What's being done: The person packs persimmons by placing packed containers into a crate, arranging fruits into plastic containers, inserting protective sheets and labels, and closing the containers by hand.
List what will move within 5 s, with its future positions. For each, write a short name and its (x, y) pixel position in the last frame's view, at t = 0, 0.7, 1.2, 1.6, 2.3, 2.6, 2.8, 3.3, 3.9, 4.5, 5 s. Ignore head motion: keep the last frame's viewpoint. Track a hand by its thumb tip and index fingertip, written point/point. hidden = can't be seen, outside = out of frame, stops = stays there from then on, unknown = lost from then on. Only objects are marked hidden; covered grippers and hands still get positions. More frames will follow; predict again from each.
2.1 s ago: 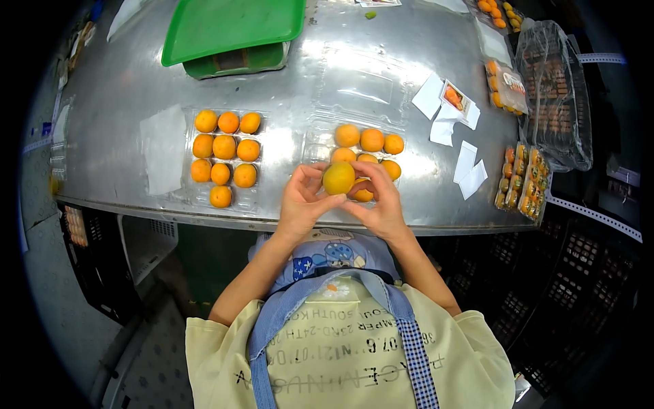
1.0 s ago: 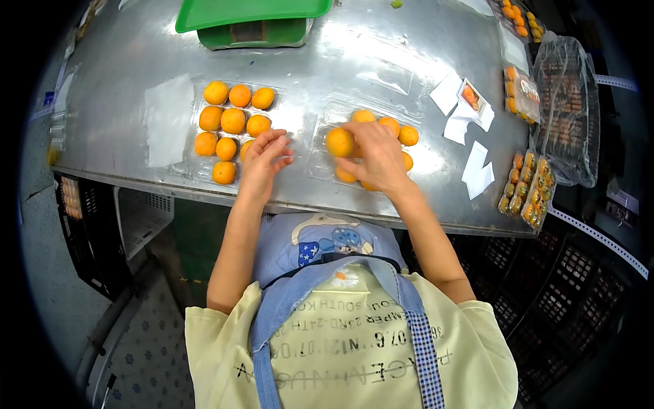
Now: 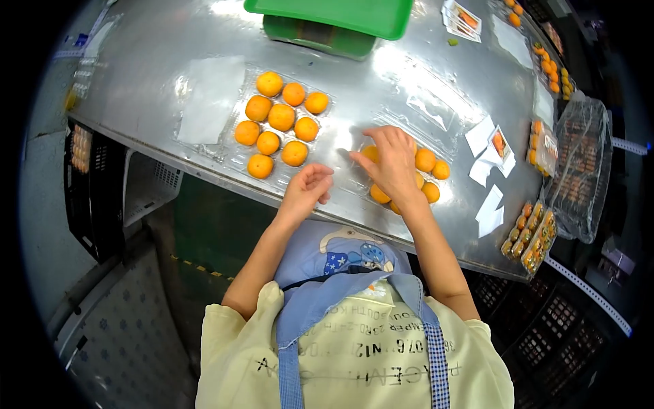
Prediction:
orange persimmon: (306, 129) (306, 130) (387, 123) (385, 136) stops
orange persimmon: (294, 153) (294, 153) (297, 152) (295, 151) (344, 174) (356, 183) (355, 180) (354, 182) (400, 179) (629, 214) hidden
left hand: (330, 179)/(331, 173) (294, 182)/(294, 175) (302, 165)/(290, 141) (303, 158)/(292, 136) (355, 190)/(343, 160) (368, 197)/(357, 171) (368, 199)/(363, 166) (358, 202)/(355, 163) (344, 179)/(340, 158) (348, 178)/(346, 167) (238, 168)/(235, 163)
right hand: (353, 157)/(366, 133) (308, 143)/(306, 117) (386, 136)/(393, 112) (387, 145)/(389, 126) (390, 165)/(391, 152) (369, 190)/(371, 174) (375, 181)/(371, 179) (373, 197)/(377, 167) (409, 191)/(410, 171) (607, 188)/(605, 179) (355, 155)/(351, 144)

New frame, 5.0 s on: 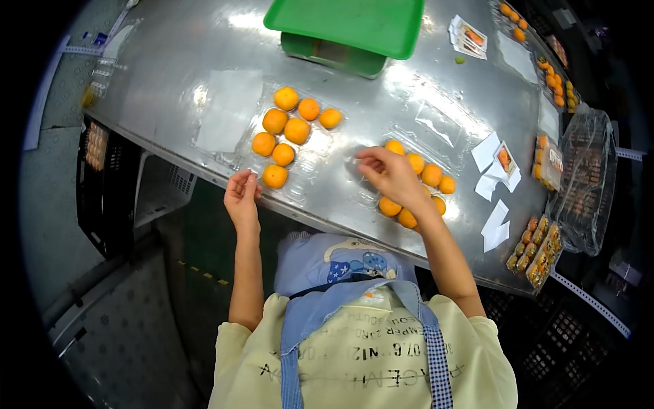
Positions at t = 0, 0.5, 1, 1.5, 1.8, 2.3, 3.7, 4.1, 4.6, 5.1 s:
orange persimmon: (296, 131) (296, 131) (296, 131) (296, 131) (296, 131) (301, 127) (370, 195) stops
left hand: (254, 175)/(251, 171) (257, 140)/(251, 125) (269, 130)/(269, 107) (273, 125)/(277, 102) (292, 141)/(300, 118) (300, 131)/(301, 111) (344, 172)/(346, 169) (352, 173)/(353, 170) (397, 120)/(391, 118) (411, 123)/(411, 124)
right hand: (364, 168)/(361, 157) (323, 178)/(323, 168) (320, 186)/(322, 176) (323, 184)/(322, 173) (335, 192)/(335, 181) (349, 195)/(347, 185) (372, 206)/(382, 185) (372, 209)/(382, 186) (435, 236)/(434, 231) (433, 236)/(432, 234)

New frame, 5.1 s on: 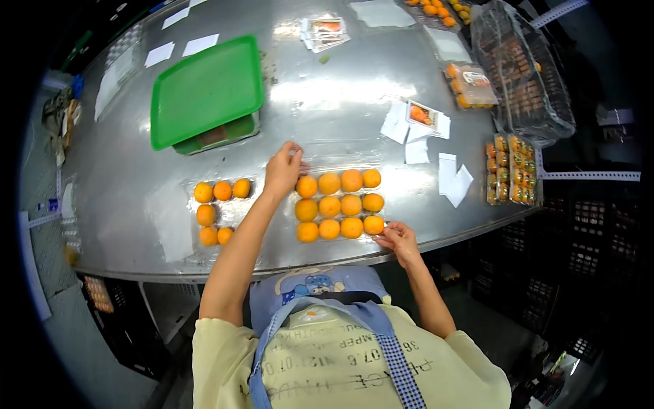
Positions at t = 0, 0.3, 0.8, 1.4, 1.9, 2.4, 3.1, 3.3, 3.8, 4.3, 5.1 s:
yellow-green persimmon: (307, 210) (296, 216) (164, 125) (170, 107) hidden hidden (167, 107) (167, 107) (167, 106) (159, 128) (297, 219)
orange persimmon: (307, 186) (291, 186) (159, 99) (169, 88) hidden hidden (166, 89) (166, 89) (165, 86) (158, 101) (296, 195)
orange persimmon: (308, 232) (303, 242) (175, 151) (177, 129) hidden hidden (169, 128) (169, 128) (167, 127) (157, 155) (296, 244)
clear plastic clamshell container: (340, 206) (337, 203) (201, 101) (204, 91) (203, 94) (203, 94) (203, 94) (203, 94) (196, 90) (196, 105) (331, 215)
left hand: (300, 153)/(301, 153) (275, 143)/(277, 143) (145, 69)/(150, 69) (166, 65)/(164, 67) (132, 146)/(131, 140) (152, 232)/(152, 224) (134, 144)/(138, 140) (145, 96)/(146, 97) (162, 58)/(160, 62) (145, 57)/(147, 59) (289, 165)/(274, 152)
right hand: (386, 229)/(386, 228) (397, 220)/(396, 219) (263, 97)/(266, 99) (243, 94)/(248, 96) (291, 142)/(292, 139) (314, 192)/(314, 191) (270, 100)/(268, 98) (258, 88)/(259, 86) (241, 89)/(245, 90) (277, 106)/(281, 105) (385, 232)/(384, 229)

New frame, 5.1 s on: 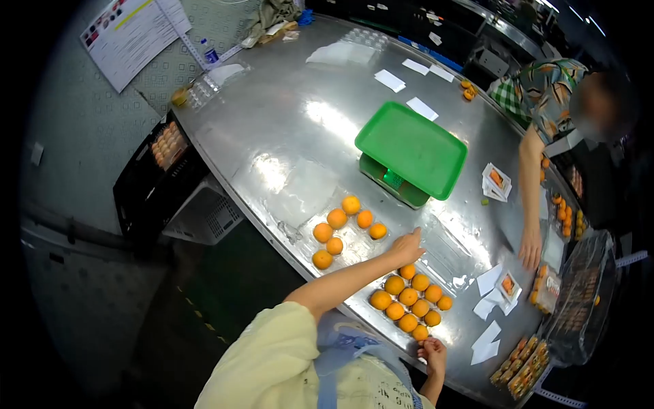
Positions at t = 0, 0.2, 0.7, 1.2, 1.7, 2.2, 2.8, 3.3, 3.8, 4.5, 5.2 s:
translucent white protective sheet: hidden hidden hidden hidden (326, 54) (326, 54) (325, 51) (242, 105) (260, 240) (401, 321) (419, 300)
left hand: (423, 249)/(419, 232) (380, 227)/(378, 213) (280, 173)/(277, 165) (243, 157)/(245, 153) (211, 94)/(207, 80) (207, 91)/(206, 80) (204, 95)/(205, 90) (234, 102)/(240, 103) (248, 221)/(269, 225) (395, 307)/(394, 305) (407, 281)/(400, 278)
right hand: (427, 340)/(426, 339) (455, 326)/(455, 324) (347, 245)/(350, 241) (288, 222)/(290, 220) (243, 145)/(245, 145) (220, 92)/(220, 94) (310, 53)/(313, 55) (225, 119)/(230, 118) (304, 256)/(279, 232) (417, 341)/(420, 334) (444, 312)/(442, 315)

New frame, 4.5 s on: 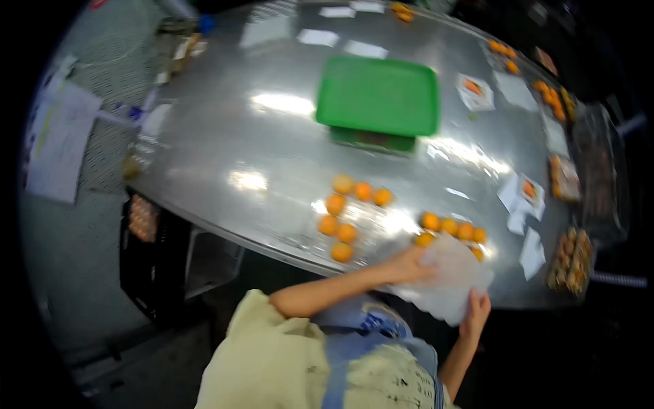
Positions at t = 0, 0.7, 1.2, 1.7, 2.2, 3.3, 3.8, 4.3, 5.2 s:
orange persimmon: (430, 221) (430, 221) (430, 221) (430, 221) (430, 221) (430, 221) (430, 221) (430, 215) (428, 208)
translucent white protective sheet: (446, 279) (453, 246) (456, 248) (455, 249) (456, 248) (453, 251) (453, 251) (453, 246) (455, 235)
left hand: (435, 273)/(433, 269) (434, 236)/(425, 235) (461, 249)/(462, 223) (466, 261)/(471, 230) (469, 263)/(474, 232) (416, 266)/(417, 262) (406, 270)/(404, 269) (410, 266)/(408, 264) (429, 262)/(429, 262)
right hand: (469, 291)/(469, 282) (482, 247)/(480, 249) (481, 248)/(483, 253) (494, 218)/(494, 215) (492, 199)/(488, 196) (487, 286)/(494, 268) (471, 285)/(466, 283) (475, 280)/(473, 277) (468, 265)/(470, 262)

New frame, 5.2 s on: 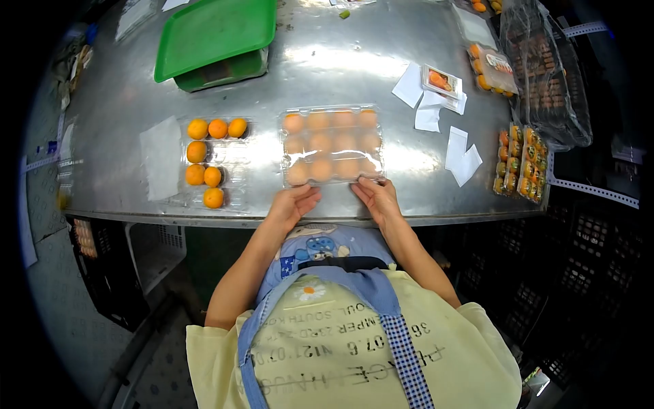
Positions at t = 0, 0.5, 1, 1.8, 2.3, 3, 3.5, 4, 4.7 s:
yellow-green persimmon: (295, 146) (296, 142) (295, 141) (293, 149) (194, 217) (103, 303) hidden hidden hidden
orange persimmon: (293, 123) (295, 118) (296, 117) (295, 123) (207, 189) (98, 324) hidden hidden hidden
orange persimmon: (297, 173) (295, 170) (294, 167) (295, 176) (199, 230) (102, 299) hidden hidden hidden
clear plastic clamshell container: (332, 146) (332, 145) (331, 144) (332, 148) (273, 182) (131, 326) (114, 304) (80, 273) (76, 221)
translucent white protective sheet: (332, 146) (331, 145) (332, 144) (333, 149) (277, 198) hidden hidden (68, 279) (62, 228)
left hand: (308, 184)/(312, 184) (308, 180)/(309, 179) (276, 161)/(277, 162) (282, 160)/(284, 160) (219, 226)/(224, 211) (124, 326)/(118, 313) (109, 329)/(105, 308) (69, 283)/(70, 282) (60, 237)/(67, 228)
right hand: (362, 178)/(369, 175) (357, 180)/(363, 176) (384, 161)/(380, 161) (380, 162)/(377, 162) (354, 189)/(352, 183) (161, 346)/(154, 349) (112, 260)/(109, 263) (115, 204)/(114, 206) (69, 241)/(72, 220)

